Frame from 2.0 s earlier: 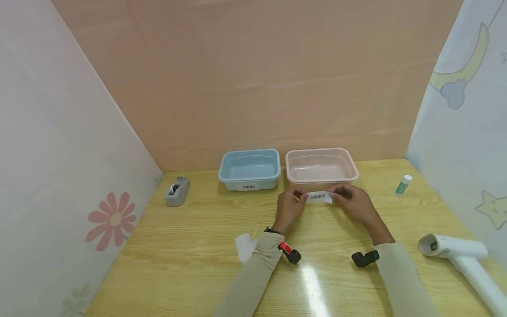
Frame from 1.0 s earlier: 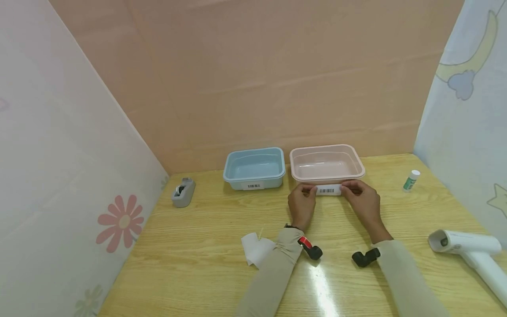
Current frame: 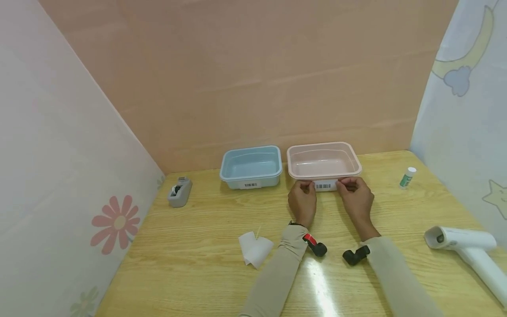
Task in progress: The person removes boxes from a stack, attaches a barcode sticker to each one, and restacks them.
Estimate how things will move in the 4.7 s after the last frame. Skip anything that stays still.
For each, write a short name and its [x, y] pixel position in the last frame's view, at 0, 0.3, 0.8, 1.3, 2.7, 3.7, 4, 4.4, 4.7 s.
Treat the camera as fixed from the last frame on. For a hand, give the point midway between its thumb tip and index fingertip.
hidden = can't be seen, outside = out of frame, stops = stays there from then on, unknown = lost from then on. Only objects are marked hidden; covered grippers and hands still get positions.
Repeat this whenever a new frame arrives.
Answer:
right hand: [347, 183] [347, 183] [347, 183] [347, 182] [345, 182] [337, 183] [336, 182] [329, 185] [331, 183]

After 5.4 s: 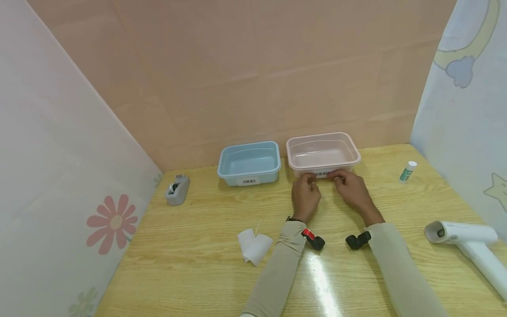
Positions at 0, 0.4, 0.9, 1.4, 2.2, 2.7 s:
right hand: [338, 178] [328, 181] [338, 177] [338, 177] [324, 178] [338, 175]

